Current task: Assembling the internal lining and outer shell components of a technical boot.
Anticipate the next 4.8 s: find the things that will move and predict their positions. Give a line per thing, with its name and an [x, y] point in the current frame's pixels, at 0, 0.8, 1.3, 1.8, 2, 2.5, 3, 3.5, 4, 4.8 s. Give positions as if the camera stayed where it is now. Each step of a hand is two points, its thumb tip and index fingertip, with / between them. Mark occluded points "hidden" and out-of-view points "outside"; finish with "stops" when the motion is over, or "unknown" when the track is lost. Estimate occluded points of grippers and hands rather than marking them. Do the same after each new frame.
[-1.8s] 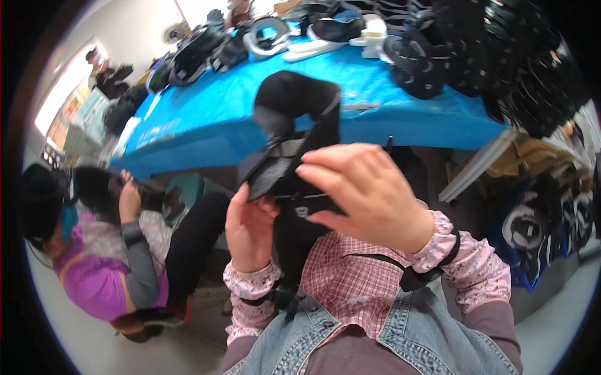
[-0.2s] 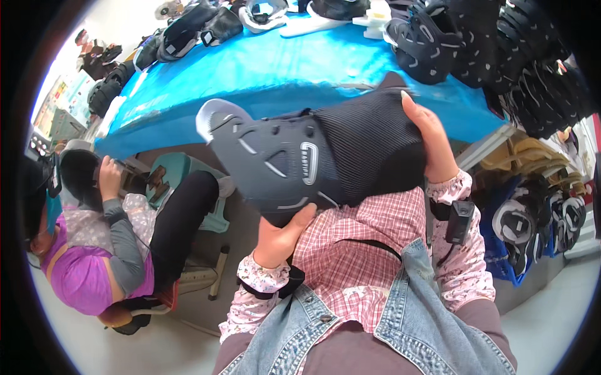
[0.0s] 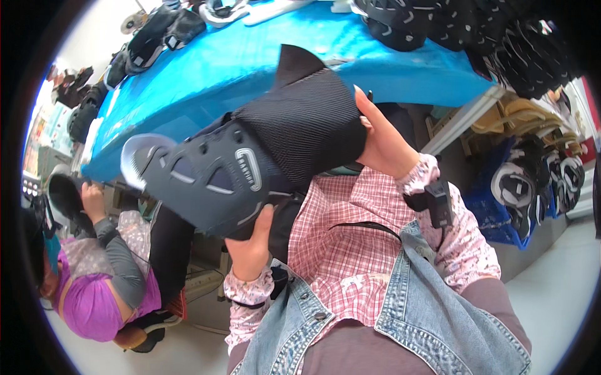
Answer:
black boot upper with mesh lining: [255, 155] [353, 125] [348, 123] [354, 133] [347, 130] [336, 138] [332, 136] [333, 131] [336, 137] [334, 139]
left hand: [268, 206]/[257, 189] [290, 106]/[327, 101] [313, 112]/[338, 110] [322, 108]/[343, 105] [330, 116]/[348, 111] [319, 133]/[339, 124] [319, 139]/[337, 131] [329, 147]/[338, 140] [324, 133]/[340, 124] [321, 133]/[337, 125]
right hand: [356, 91]/[318, 103] [396, 107]/[386, 103] [384, 103]/[375, 106] [366, 104]/[368, 97] [358, 97]/[357, 102] [363, 102]/[363, 108] [363, 105]/[364, 112] [369, 98]/[370, 105] [358, 104]/[362, 112] [357, 99]/[362, 105]

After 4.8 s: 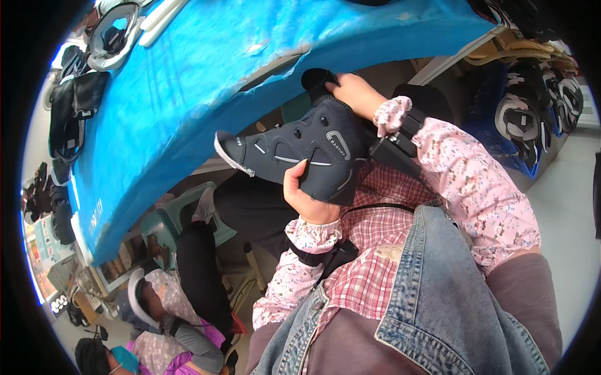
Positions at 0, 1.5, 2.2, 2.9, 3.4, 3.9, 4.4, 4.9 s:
black boot upper with mesh lining: [315, 148] [327, 140] [347, 154] [326, 140] [325, 139] [326, 140] [323, 144] [320, 127]
left hand: [298, 162]/[313, 139] [277, 167]/[298, 138] [351, 189]/[364, 152] [321, 156]/[333, 144] [322, 153]/[336, 141] [330, 153]/[338, 140] [317, 152]/[332, 145] [330, 151]/[340, 136]
right hand: [324, 77]/[332, 78] [375, 101]/[387, 103] [334, 52]/[339, 68] [318, 84]/[321, 86] [317, 93]/[315, 89] [330, 96]/[326, 84] [331, 101]/[330, 91] [335, 73]/[338, 75]

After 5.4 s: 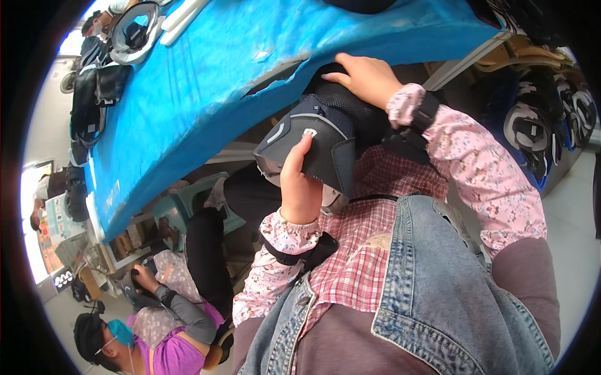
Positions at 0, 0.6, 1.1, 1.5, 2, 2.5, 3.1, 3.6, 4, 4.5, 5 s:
black boot upper with mesh lining: [321, 131] [320, 139] [317, 139] [326, 139] [329, 141] [282, 175] [326, 129] [322, 142] [318, 140] stops
left hand: [301, 136]/[315, 126] [300, 142]/[314, 131] [300, 144]/[315, 133] [311, 144]/[320, 132] [312, 143]/[321, 132] [303, 143]/[312, 133] [349, 170]/[344, 154] [284, 126]/[318, 115] [273, 129]/[311, 114] [265, 130]/[295, 114] [261, 131]/[287, 115]
right hand: [325, 75]/[341, 66] [320, 87]/[322, 88] [329, 87]/[326, 84] [321, 78]/[321, 74] [340, 99]/[336, 98] [333, 100]/[333, 99] [359, 93]/[360, 99] [319, 80]/[321, 75] [314, 80]/[318, 77] [313, 84]/[314, 78] [310, 85]/[310, 79]

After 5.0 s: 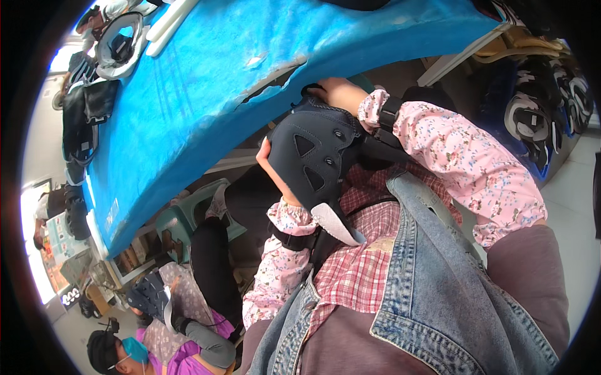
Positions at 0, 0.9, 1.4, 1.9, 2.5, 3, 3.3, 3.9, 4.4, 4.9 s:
black boot upper with mesh lining: [316, 148] [317, 146] [315, 145] [316, 144] [323, 138] [319, 139] [318, 138] [315, 141] [318, 150] [332, 151]
left hand: [260, 143]/[286, 125] [259, 138]/[290, 118] [259, 136]/[287, 117] [253, 131]/[292, 112] [256, 128]/[293, 115] [260, 131]/[290, 119] [233, 134]/[292, 112] [263, 124]/[297, 113] [268, 140]/[299, 117] [280, 142]/[307, 123]
right hand: [307, 89]/[306, 82] [308, 87]/[309, 80] [310, 90]/[310, 84] [309, 92]/[311, 85] [324, 67]/[326, 70] [348, 86]/[356, 86] [344, 76]/[345, 74] [315, 86]/[327, 81] [305, 89]/[322, 85] [323, 95]/[337, 92]

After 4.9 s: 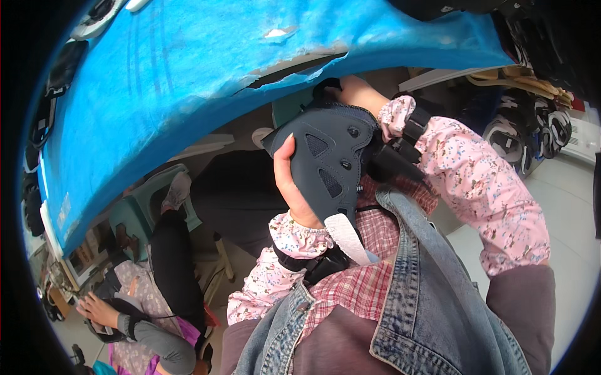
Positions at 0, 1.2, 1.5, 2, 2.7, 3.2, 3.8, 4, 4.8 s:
black boot upper with mesh lining: [327, 150] [333, 137] [334, 138] [335, 132] [339, 132] [344, 138] [341, 136] [348, 139] hidden
left hand: [282, 137]/[318, 119] [297, 127]/[331, 117] [301, 128]/[333, 120] [311, 132]/[338, 121] [318, 131]/[342, 120] [313, 132]/[329, 121] [298, 108]/[319, 111] [299, 107]/[324, 111] [241, 118]/[225, 91]
right hand: [318, 85]/[331, 84] [337, 61]/[340, 55] [337, 66]/[342, 65] [349, 58]/[350, 57] [351, 64]/[350, 63] [381, 80]/[371, 89] [390, 96]/[394, 105] [398, 91]/[408, 95] unknown

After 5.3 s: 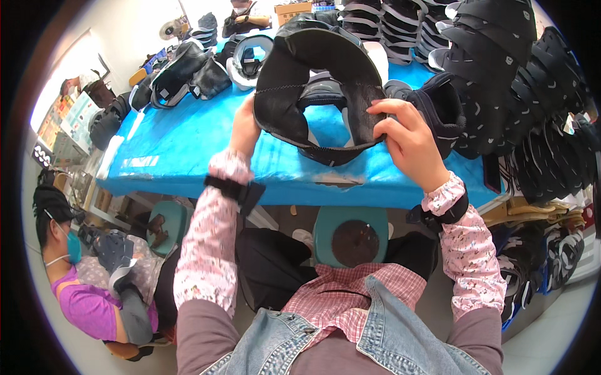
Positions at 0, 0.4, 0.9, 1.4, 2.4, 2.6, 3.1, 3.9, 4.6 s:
black boot upper with mesh lining: [319, 98] [331, 110] [302, 112] [278, 117] [360, 149] [388, 130] [403, 120] [415, 120] [419, 118]
left hand: [273, 105]/[274, 91] [313, 100]/[324, 88] [277, 121]/[280, 101] [248, 129]/[255, 112] [310, 161]/[311, 143] [211, 77]/[234, 66] [362, 25]/[338, 27] [422, 152]/[416, 86] [404, 157]/[397, 104]
right hand: [389, 129]/[385, 130] [390, 131]/[387, 134] [389, 130]/[388, 109] [374, 164]/[368, 151] [444, 189]/[427, 174] [450, 187]/[445, 181] [424, 197]/[427, 186] [446, 176]/[426, 148] [421, 175]/[405, 137]

